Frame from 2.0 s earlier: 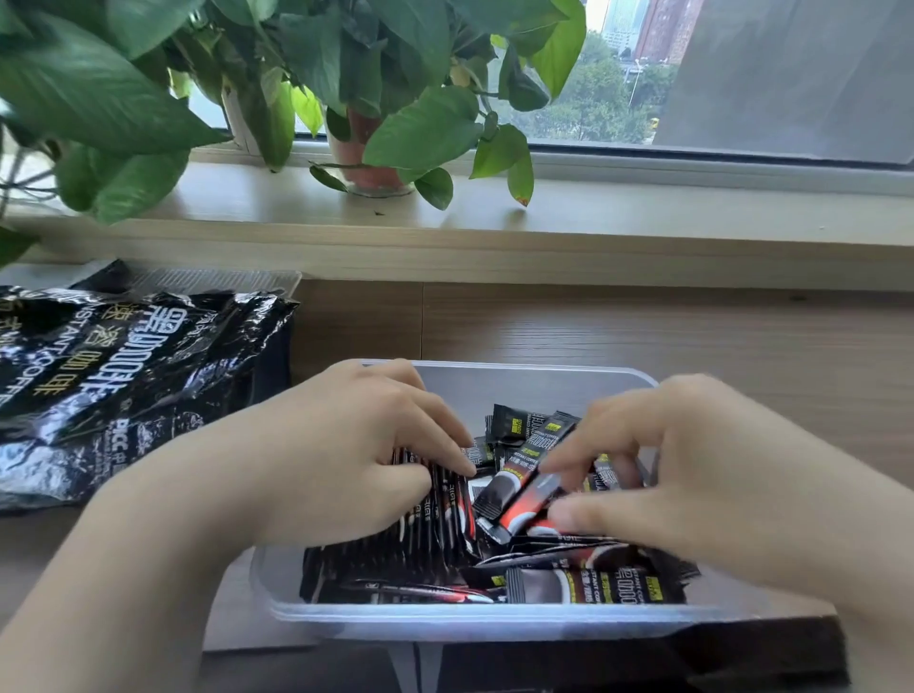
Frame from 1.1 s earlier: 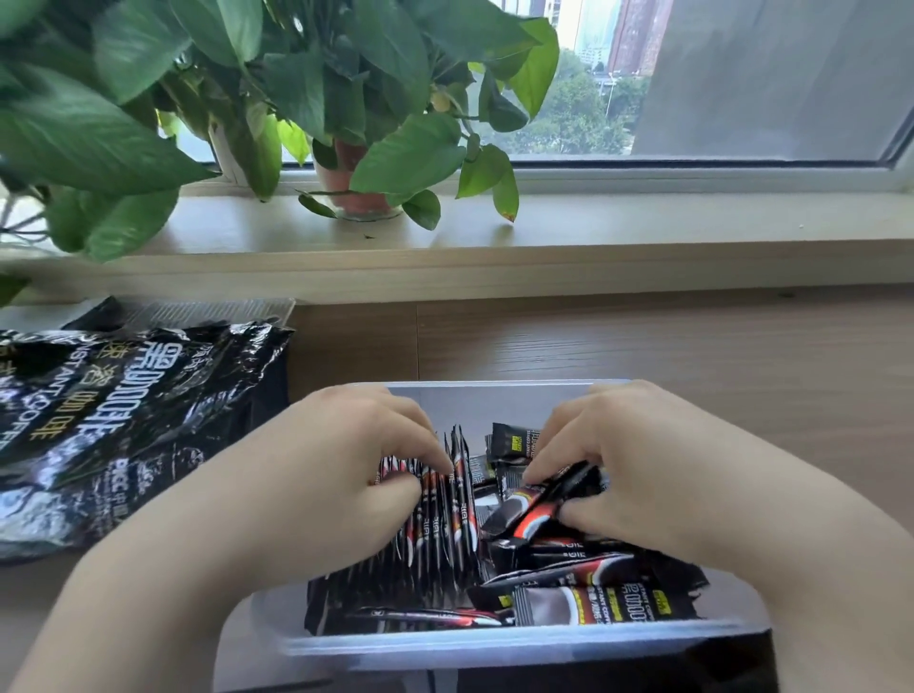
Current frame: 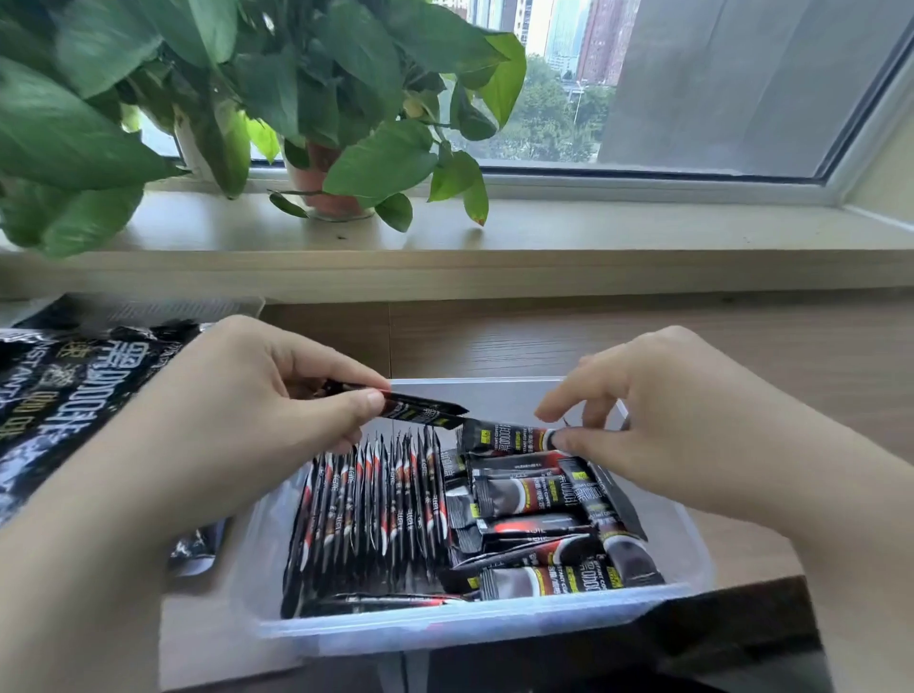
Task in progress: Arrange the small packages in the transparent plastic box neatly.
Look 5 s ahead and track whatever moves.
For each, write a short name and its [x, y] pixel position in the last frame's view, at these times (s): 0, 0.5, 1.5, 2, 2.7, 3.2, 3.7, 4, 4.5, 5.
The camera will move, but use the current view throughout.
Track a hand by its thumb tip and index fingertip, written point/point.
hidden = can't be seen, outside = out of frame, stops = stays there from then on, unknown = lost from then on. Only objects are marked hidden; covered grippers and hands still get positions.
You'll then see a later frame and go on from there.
bunch of black coffee sachets: [393, 406] [380, 436] [426, 400] [448, 403] [445, 390] [457, 380] [449, 388] [439, 399] [465, 413] [450, 386]
left hand: [388, 391]/[405, 369] [395, 428]/[405, 410] [420, 399]/[439, 376] [418, 391]/[451, 385] [437, 347]/[467, 390] [418, 363]/[462, 360] [473, 396]/[489, 343] [434, 398]/[457, 365] [458, 422]/[476, 383] [445, 395]/[474, 359]
right hand: [545, 427]/[526, 411] [504, 442]/[498, 416] [471, 463]/[445, 389] [472, 420]/[477, 405] [453, 390]/[434, 363] [509, 299]/[487, 324] [483, 346]/[457, 368] [474, 439]/[458, 360] [482, 434]/[460, 407] [475, 355]/[455, 327]

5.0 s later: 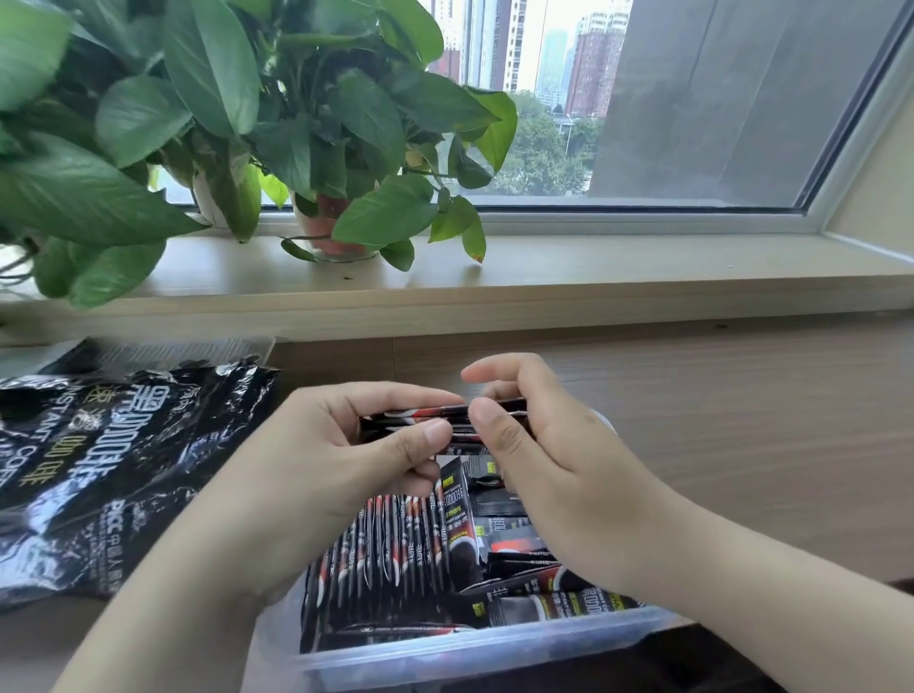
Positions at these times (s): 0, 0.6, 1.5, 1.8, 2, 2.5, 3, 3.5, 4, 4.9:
bunch of black coffee sachets: [454, 426] [471, 460] [451, 424] [446, 426] [443, 435] [463, 455] [548, 439] [539, 457] [533, 466] [469, 521]
left hand: [450, 436]/[475, 401] [461, 456]/[486, 422] [436, 423]/[456, 396] [438, 424]/[456, 400] [435, 430]/[452, 410] [445, 437]/[462, 417] [393, 450]/[437, 468] [409, 557]/[473, 548] [413, 565]/[457, 552] [426, 553]/[467, 546]
right hand: [476, 397]/[458, 370] [470, 481]/[467, 453] [463, 438]/[447, 392] [463, 422]/[448, 400] [463, 464]/[460, 398] [468, 478]/[452, 453] [555, 477]/[560, 465] [539, 479]/[558, 477] [543, 487]/[565, 487] [435, 490]/[498, 522]

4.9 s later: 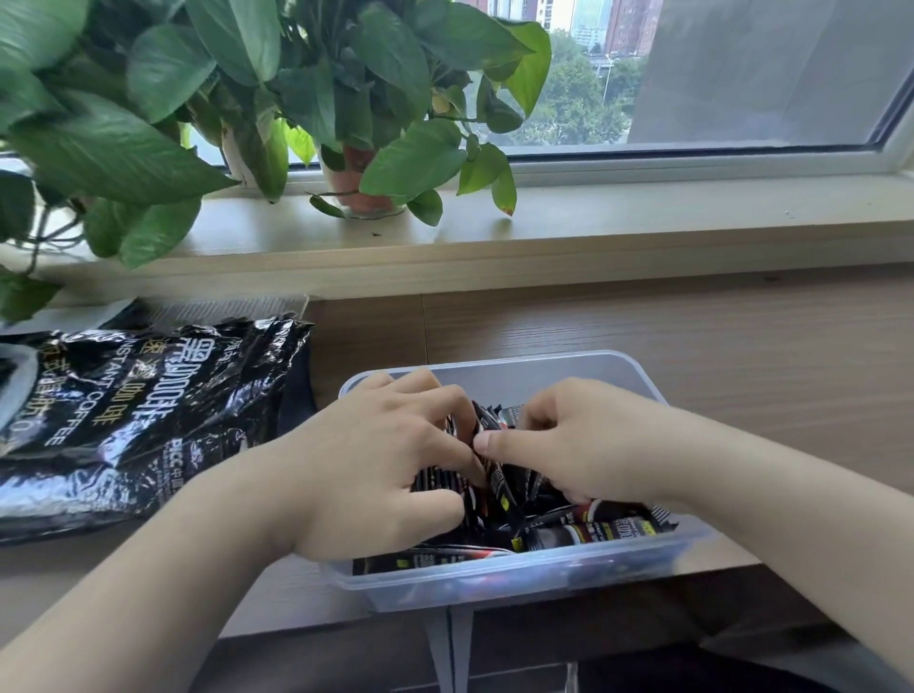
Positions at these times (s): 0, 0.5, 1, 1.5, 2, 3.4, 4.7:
left hand: [459, 491]/[498, 488] [444, 476]/[487, 475] [446, 482]/[499, 461] [455, 482]/[512, 454] [448, 475]/[502, 452] [508, 527]/[489, 448] [470, 500]/[538, 445]
right hand: [467, 435]/[529, 467] [482, 463]/[503, 470] [493, 439]/[516, 464] [484, 408]/[510, 431] [474, 450]/[508, 446] [497, 436]/[516, 464] [532, 438]/[521, 452]

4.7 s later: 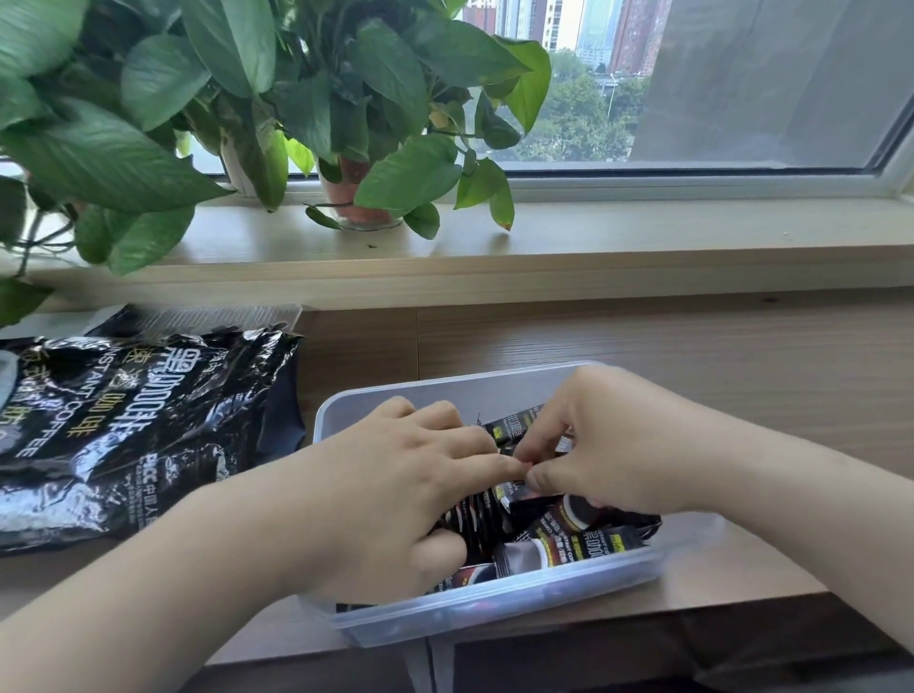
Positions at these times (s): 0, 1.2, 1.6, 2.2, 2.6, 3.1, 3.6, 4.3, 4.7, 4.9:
black coffee sachet with yellow label: [517, 426] [519, 441] [521, 447] [511, 453] [521, 449] [551, 414] [499, 470] [502, 479] hidden hidden
left hand: [451, 529]/[527, 469] [458, 524]/[512, 489] [456, 523]/[511, 492] [448, 531]/[499, 502] [459, 525]/[513, 484] [462, 507]/[517, 451] [461, 507]/[504, 487] [452, 506]/[504, 474] [446, 522]/[521, 473] [445, 524]/[501, 500]
right hand: [520, 463]/[509, 476] [520, 442]/[509, 426] [559, 436]/[528, 455] [506, 455]/[502, 438] [537, 435]/[545, 427] [546, 429]/[557, 411] [487, 449]/[512, 475] [491, 481]/[503, 480] [530, 456]/[512, 459] [528, 407]/[503, 409]

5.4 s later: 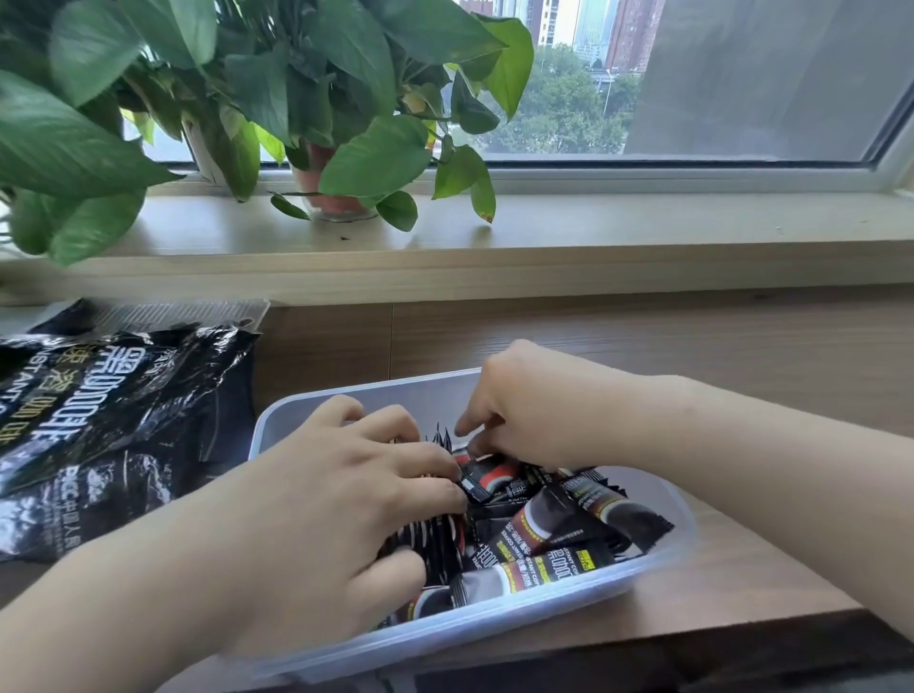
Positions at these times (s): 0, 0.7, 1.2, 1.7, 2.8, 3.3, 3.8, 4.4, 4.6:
black and red coffee sachet: [478, 460] [476, 461] [502, 417] [515, 452] [530, 495] [561, 435] hidden hidden hidden
small stack of black and red sachets: hidden hidden hidden hidden hidden [514, 505] [514, 505] [531, 476] [532, 483]
left hand: [399, 558]/[455, 524] [406, 556]/[461, 521] [405, 540]/[476, 486] [430, 523]/[491, 461] [495, 576]/[503, 499] [472, 479]/[454, 455] [378, 488]/[413, 485] [360, 510]/[404, 520] [358, 512]/[406, 523]
right hand: [464, 440]/[442, 428] [470, 438]/[481, 443] [536, 381]/[548, 395] [554, 465]/[566, 482] [555, 551]/[530, 527] [577, 473]/[566, 436] [498, 499]/[484, 486] [523, 509]/[506, 469] [530, 503]/[522, 477]

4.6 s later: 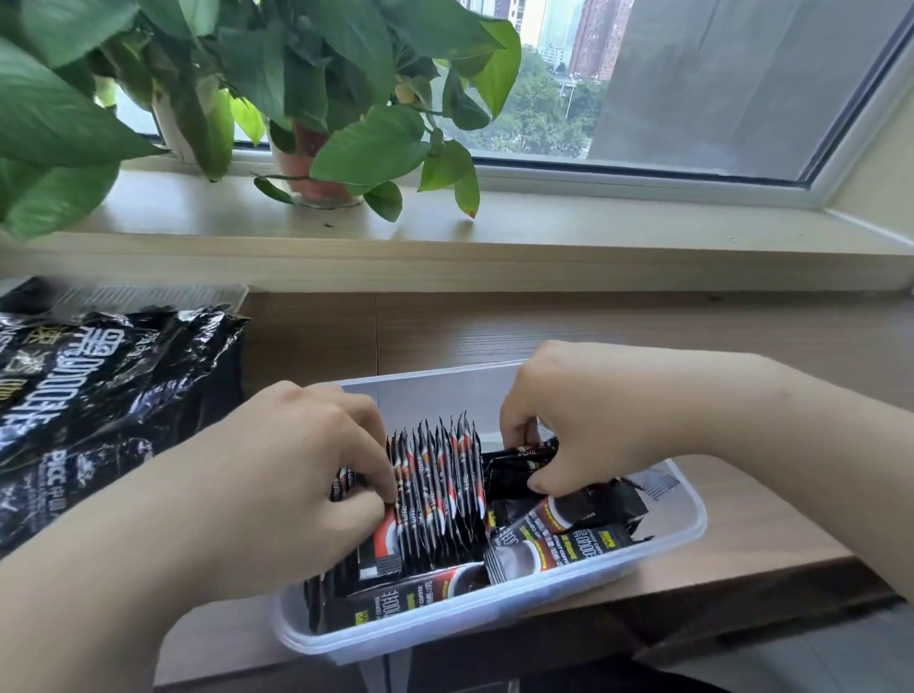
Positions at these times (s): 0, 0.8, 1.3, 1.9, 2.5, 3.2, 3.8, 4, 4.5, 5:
small stack of black and red sachets: [526, 463] [447, 401] [431, 399] [424, 377] [416, 393] [351, 456] hidden hidden hidden hidden
black coffee sachet with cup picture: hidden [561, 452] [561, 452] [561, 452] [561, 452] [561, 452] [561, 452] [559, 451] [486, 467] [486, 471]
left hand: [374, 487]/[412, 500] [440, 391]/[439, 388] [423, 375]/[422, 364] [392, 378]/[400, 357] [392, 428]/[397, 369] [303, 389]/[346, 374] [338, 464]/[389, 488] [392, 500]/[464, 507] [413, 516]/[470, 516] [475, 557]/[501, 513]
right hand: [525, 480]/[516, 458] [438, 379]/[430, 369] [424, 411]/[398, 385] [446, 350]/[424, 347] [411, 420]/[395, 375] [295, 464]/[368, 481] [556, 379]/[556, 391] [551, 444]/[531, 417] [462, 450]/[509, 481] [458, 448]/[494, 472]

